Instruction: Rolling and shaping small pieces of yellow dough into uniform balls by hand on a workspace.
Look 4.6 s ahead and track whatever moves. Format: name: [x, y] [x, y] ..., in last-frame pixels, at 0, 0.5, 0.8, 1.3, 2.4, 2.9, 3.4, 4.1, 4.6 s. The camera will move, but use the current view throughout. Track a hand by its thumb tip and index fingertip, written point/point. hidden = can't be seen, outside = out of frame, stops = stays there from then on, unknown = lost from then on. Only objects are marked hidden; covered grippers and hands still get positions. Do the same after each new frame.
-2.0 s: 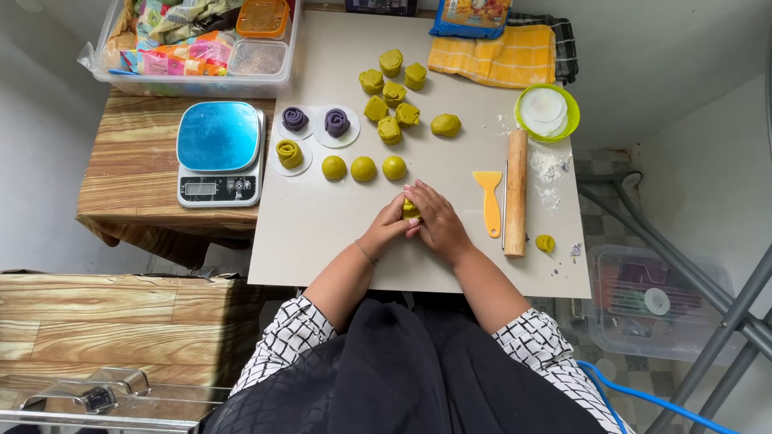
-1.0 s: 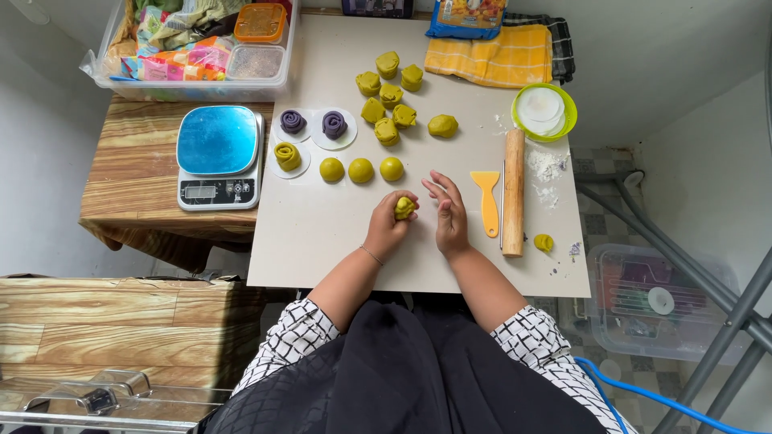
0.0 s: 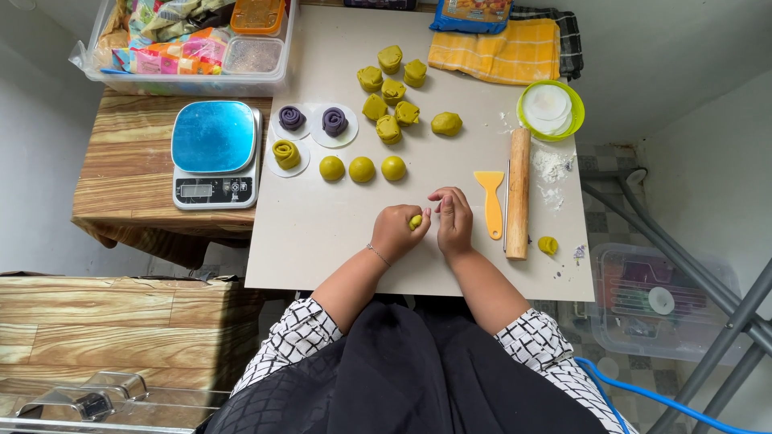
yellow dough piece: [414, 222] [426, 205] [410, 213] [408, 221] [405, 217] [425, 198] [443, 204] [452, 212] [449, 203]
left hand: [427, 213]/[416, 228] [435, 214]/[434, 192] [434, 221]/[418, 213] [433, 224]/[412, 230] [428, 212]/[421, 220] [410, 203]/[426, 179] [412, 199]/[421, 204] [416, 199]/[417, 212] [415, 199]/[417, 213]
right hand: [453, 196]/[431, 202] [454, 196]/[442, 191] [451, 195]/[437, 195] [445, 192]/[433, 198] [452, 198]/[437, 196] [421, 215]/[430, 175] [427, 201]/[434, 192] [433, 199]/[445, 220] [443, 197]/[443, 179]

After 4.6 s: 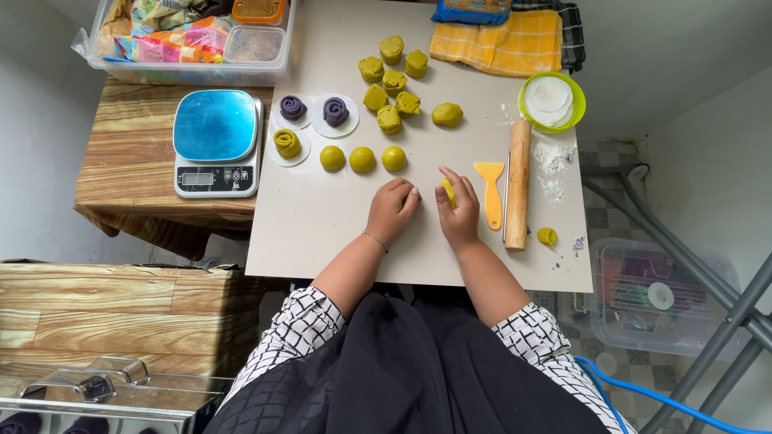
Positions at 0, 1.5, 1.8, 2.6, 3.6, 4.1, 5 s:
yellow dough piece: [448, 192] [448, 192] [441, 197] [452, 202] [439, 185] [431, 182] [403, 204]
left hand: [415, 189]/[417, 203] [415, 188]/[417, 202] [414, 189]/[416, 202] [415, 189]/[417, 202] [415, 188]/[417, 201] [412, 184]/[421, 169] [427, 206]/[412, 210]
right hand: [442, 185]/[443, 168] [434, 188]/[440, 172] [421, 192]/[432, 184] [439, 180]/[435, 202] [439, 188]/[436, 171] [431, 195]/[437, 165] [431, 203]/[415, 177]

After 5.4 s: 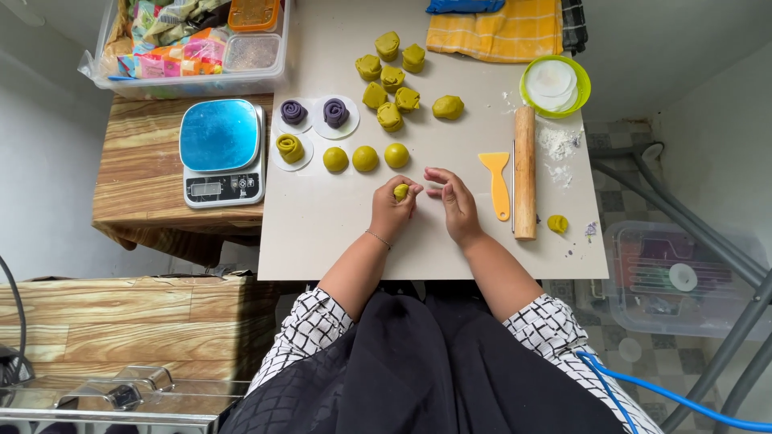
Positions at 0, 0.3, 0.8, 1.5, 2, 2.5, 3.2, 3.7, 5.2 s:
yellow dough piece: [401, 192] [405, 201] [410, 193] [409, 191] [412, 204] [411, 192] [424, 193] [443, 179] [454, 170]
left hand: [420, 186]/[418, 193] [420, 194]/[413, 213] [414, 185]/[421, 185] [423, 185]/[425, 197] [413, 185]/[418, 210] [432, 198]/[423, 183] [438, 184]/[433, 204] [432, 192]/[441, 159] [429, 194]/[432, 198]
right hand: [451, 185]/[429, 173] [450, 182]/[429, 178] [456, 178]/[435, 173] [451, 173]/[431, 182] [454, 173]/[434, 181] [452, 174]/[436, 176] [454, 167]/[437, 173] [448, 174]/[440, 160] [449, 174]/[453, 152]

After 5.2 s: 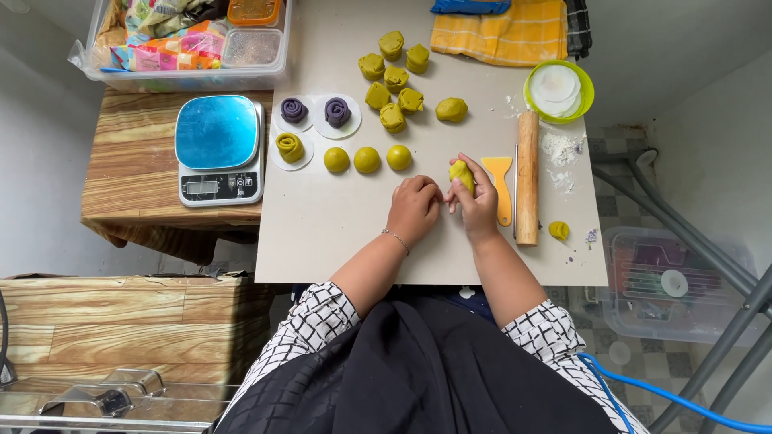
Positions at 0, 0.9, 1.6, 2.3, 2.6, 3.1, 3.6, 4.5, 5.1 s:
yellow dough piece: [461, 176] [470, 201] [468, 184] [458, 189] [425, 183] [421, 198] [420, 202] [434, 198] [438, 203]
left hand: [433, 199]/[437, 203] [432, 202]/[436, 204] [433, 202]/[436, 206] [422, 186]/[439, 176] [431, 189]/[430, 165] [440, 205]/[438, 189] [442, 198]/[439, 203] [428, 190]/[439, 186] [424, 188]/[440, 183]
right hand: [456, 179]/[460, 157] [462, 169]/[458, 203] [455, 181]/[467, 158] [450, 187]/[454, 177] [427, 206]/[431, 169] [457, 203]/[433, 174] [474, 188]/[447, 178] [422, 216]/[433, 169] [414, 224]/[429, 177]

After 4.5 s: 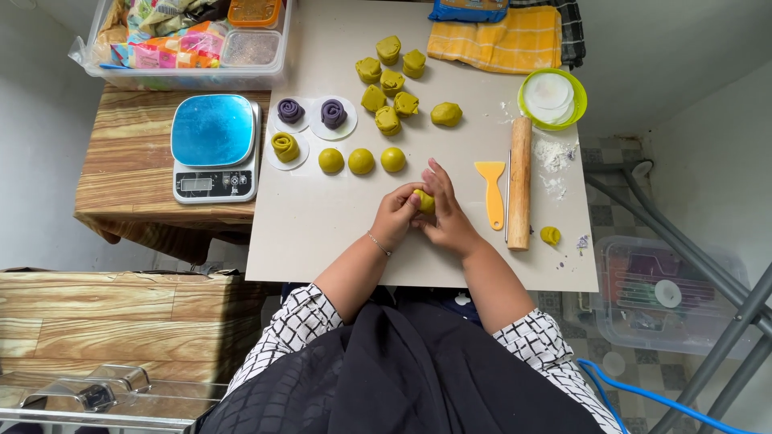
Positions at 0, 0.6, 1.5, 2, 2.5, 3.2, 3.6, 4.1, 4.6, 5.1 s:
yellow dough piece: [423, 201] [428, 207] [451, 203] [408, 198] [407, 204] [419, 203] [419, 205] [411, 202] [415, 218] [428, 191]
left hand: [418, 193]/[429, 190] [415, 191]/[431, 188] [443, 214]/[442, 191] [424, 201]/[426, 184] [431, 194]/[435, 197] [410, 190]/[429, 203] [426, 187]/[434, 193] [430, 202]/[429, 190] [433, 211]/[422, 226] [426, 200]/[421, 168]
right hand: [412, 219]/[422, 172] [404, 227]/[419, 181] [430, 195]/[441, 193] [401, 239]/[418, 175] [426, 207]/[428, 169] [433, 205]/[414, 181] [446, 195]/[431, 169] [447, 195]/[430, 174] [447, 192]/[435, 175] [425, 199]/[426, 169]

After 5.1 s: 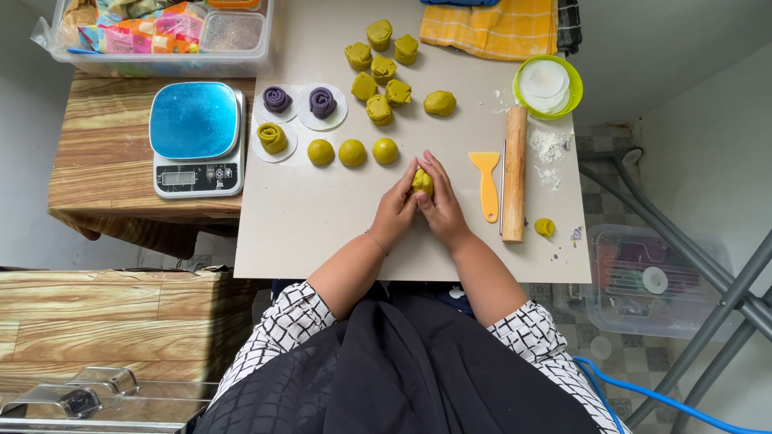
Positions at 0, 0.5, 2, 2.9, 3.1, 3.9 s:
left hand: [421, 193]/[415, 159] [425, 192]/[433, 166] [413, 192]/[411, 167] [413, 186]/[416, 190] [429, 192]/[423, 180] [406, 191]/[411, 178]
right hand: [419, 193]/[420, 161] [434, 187]/[430, 181] [413, 210]/[423, 166] [423, 193]/[424, 186] [439, 184]/[433, 183] [414, 208]/[420, 170]

